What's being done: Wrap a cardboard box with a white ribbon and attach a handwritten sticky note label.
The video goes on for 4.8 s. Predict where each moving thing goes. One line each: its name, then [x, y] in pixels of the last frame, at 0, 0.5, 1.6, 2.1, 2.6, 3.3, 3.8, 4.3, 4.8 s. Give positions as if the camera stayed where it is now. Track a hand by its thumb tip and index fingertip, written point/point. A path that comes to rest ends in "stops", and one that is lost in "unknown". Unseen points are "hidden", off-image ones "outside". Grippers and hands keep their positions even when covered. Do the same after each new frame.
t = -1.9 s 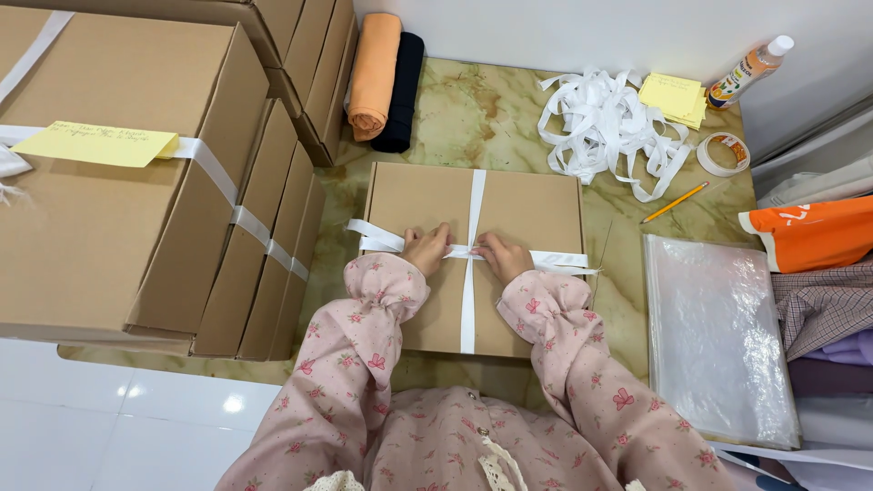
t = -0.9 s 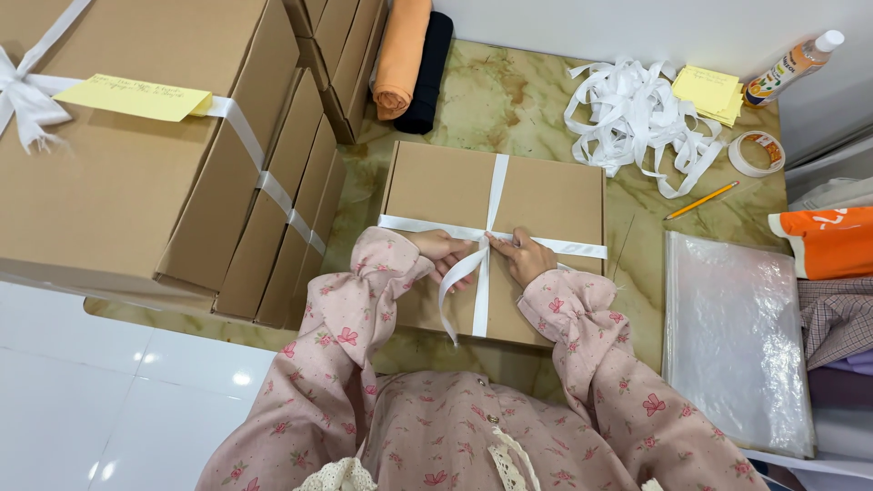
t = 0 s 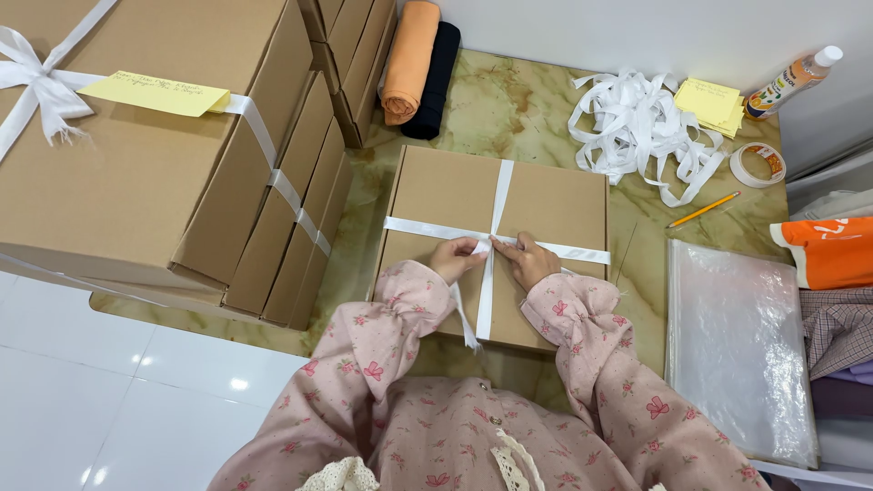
left hand: [490, 254]/[485, 244] [470, 274]/[468, 273] [485, 222]/[477, 218] [482, 219]/[476, 219] [489, 214]/[484, 210] [499, 213]/[500, 209] [500, 227]/[499, 210] [496, 226]/[482, 210] [498, 236]/[498, 232]

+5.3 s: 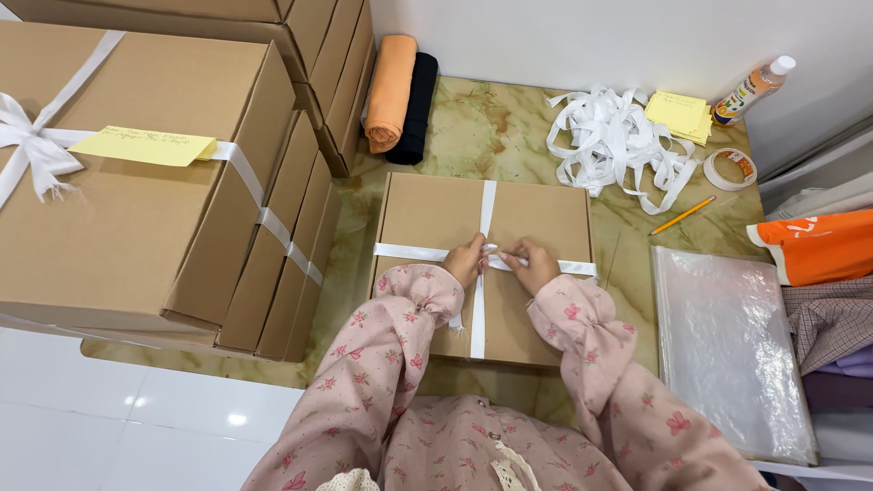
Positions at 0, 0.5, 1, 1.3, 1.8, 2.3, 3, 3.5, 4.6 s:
left hand: [479, 259]/[486, 248] [476, 252]/[481, 248] [481, 246]/[479, 246] [483, 251]/[481, 248] [486, 256]/[482, 233] [481, 262]/[487, 240] [479, 262]/[488, 246] [473, 242]/[479, 235] [474, 249]/[476, 249]
right hand: [500, 256]/[508, 252] [518, 223]/[509, 232] [485, 237]/[489, 226] [484, 244]/[489, 233] [487, 256]/[480, 244] [480, 242]/[478, 243] [489, 267]/[488, 265] stops

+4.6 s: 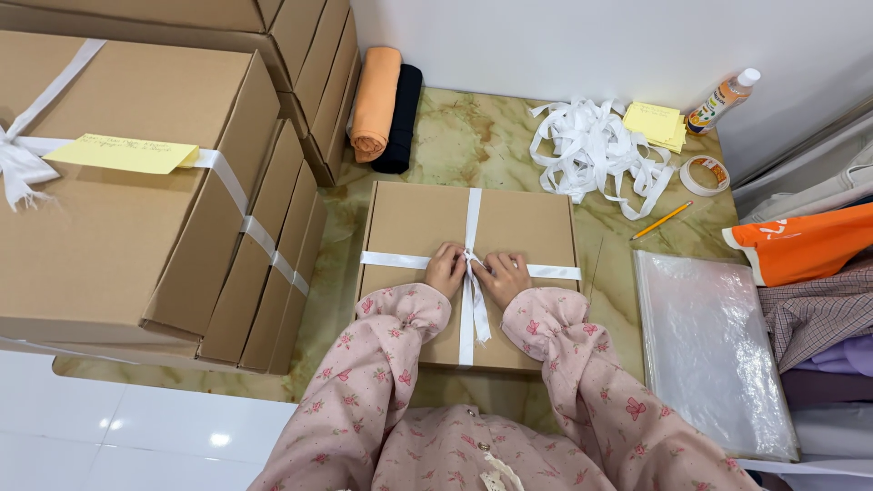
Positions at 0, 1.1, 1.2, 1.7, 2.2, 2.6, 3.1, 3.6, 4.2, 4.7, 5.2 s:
left hand: [463, 255]/[465, 255] [454, 250]/[455, 251] [448, 248]/[449, 248] [441, 256]/[437, 258] [455, 254]/[449, 246] [453, 252]/[442, 257] [459, 258]/[452, 257] [457, 256]/[451, 254] [456, 256]/[450, 257] [449, 249]/[443, 251] [447, 253]/[442, 256]
right hand: [476, 266]/[474, 265] [483, 269]/[475, 269] [491, 269]/[487, 269] [503, 268]/[498, 269] [487, 259]/[498, 262] [501, 294]/[500, 290] [511, 274]/[509, 258] [497, 265]/[499, 260] [494, 280]/[500, 275] [496, 259]/[499, 256] [494, 260]/[498, 256]

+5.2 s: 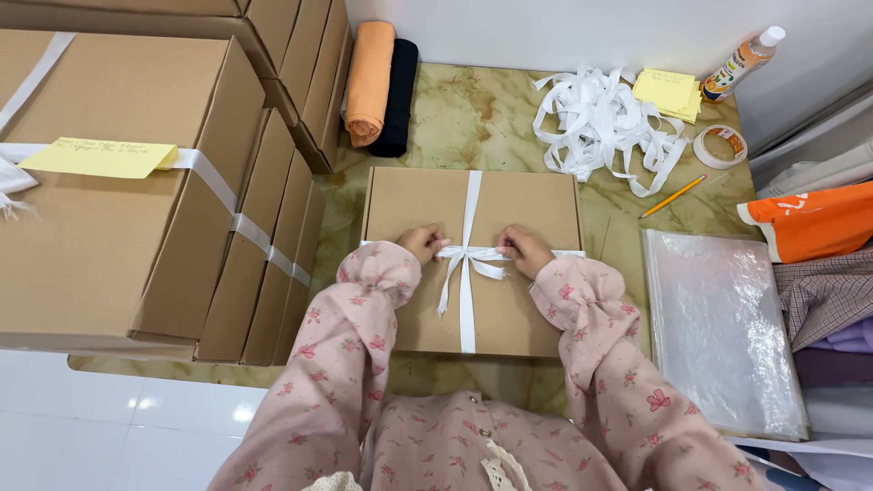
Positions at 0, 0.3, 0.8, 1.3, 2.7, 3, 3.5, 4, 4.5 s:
yellow pencil: [672, 196] [672, 196] [672, 196] [672, 196] [708, 126] [697, 85] [695, 78] [693, 83] [718, 96]
left hand: [447, 243]/[442, 246] [429, 233]/[427, 232] [436, 240]/[437, 242] [461, 203]/[463, 207] [578, 126]/[570, 129] [581, 128]/[575, 132] stops
right hand: [495, 249]/[500, 245] [520, 251]/[522, 252] [518, 289]/[515, 289] [630, 254]/[625, 257] [701, 143]/[693, 152] [676, 114]/[695, 108] [669, 107]/[691, 100] [671, 109]/[686, 104] [689, 109]/[701, 111]

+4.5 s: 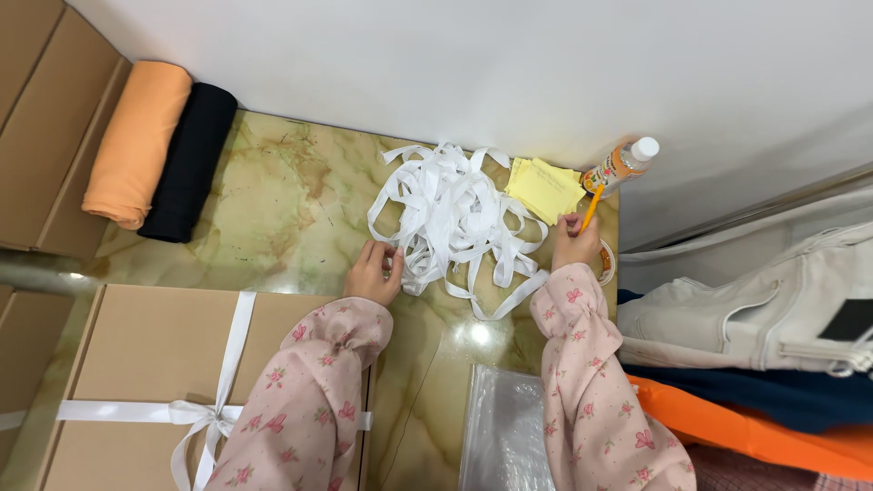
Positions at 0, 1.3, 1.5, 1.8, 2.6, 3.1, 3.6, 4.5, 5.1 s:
flat brown cardboard box: [216, 409] [216, 409] [195, 437] [187, 474] [147, 475] [117, 486] stops
white ribbon strip: [217, 416] [217, 416] [225, 443] [212, 484] [136, 483] outside stops
yellow pencil: [592, 207] [474, 468] outside outside outside outside outside outside outside
yellow handwritten sticky note: [544, 190] [390, 427] [348, 448] [277, 471] [193, 449] [136, 473] [53, 485] outside outside
left hand: [401, 251]/[394, 256] [367, 312]/[364, 305] [279, 374]/[273, 329] [267, 411]/[256, 365] [177, 387]/[195, 360] [81, 447]/[102, 428] outside [92, 479]/[107, 458] outside
right hand: [559, 216]/[570, 224] [441, 434]/[461, 463] [396, 464]/outside outside [233, 483]/outside outside outside outside outside

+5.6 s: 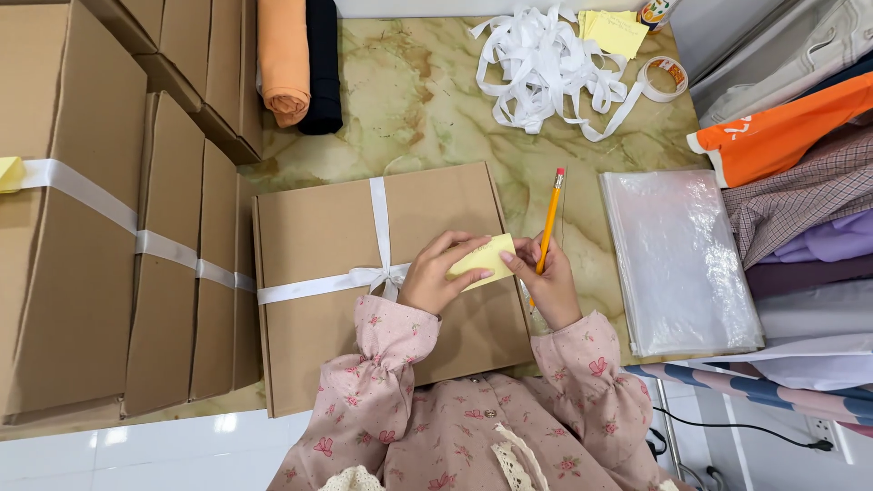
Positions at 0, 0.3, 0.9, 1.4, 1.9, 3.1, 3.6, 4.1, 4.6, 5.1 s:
yellow pencil: [547, 237] [543, 239] [543, 236] [560, 258] [530, 245] [537, 242] [543, 243] [552, 244] [554, 248] [542, 247]
yellow handwritten sticky note: [483, 261] [476, 260] [475, 265] [493, 274] [465, 268] [464, 262] [463, 268] [469, 261] [466, 258] [459, 259]
left hand: [488, 273]/[488, 240] [480, 272]/[480, 241] [475, 269]/[476, 250] [493, 275]/[495, 252] [464, 267]/[464, 249] [425, 275]/[432, 237] [424, 257]/[431, 242] [430, 261]/[432, 237] [447, 265]/[432, 239] [434, 259]/[426, 245]
right hand: [503, 252]/[535, 257] [500, 249]/[531, 258] [501, 249]/[531, 258] [525, 264]/[550, 280] [493, 252]/[522, 265] [499, 244]/[527, 260] [498, 241]/[528, 260] [502, 238]/[531, 261] [497, 245]/[526, 268] [493, 251]/[525, 269]

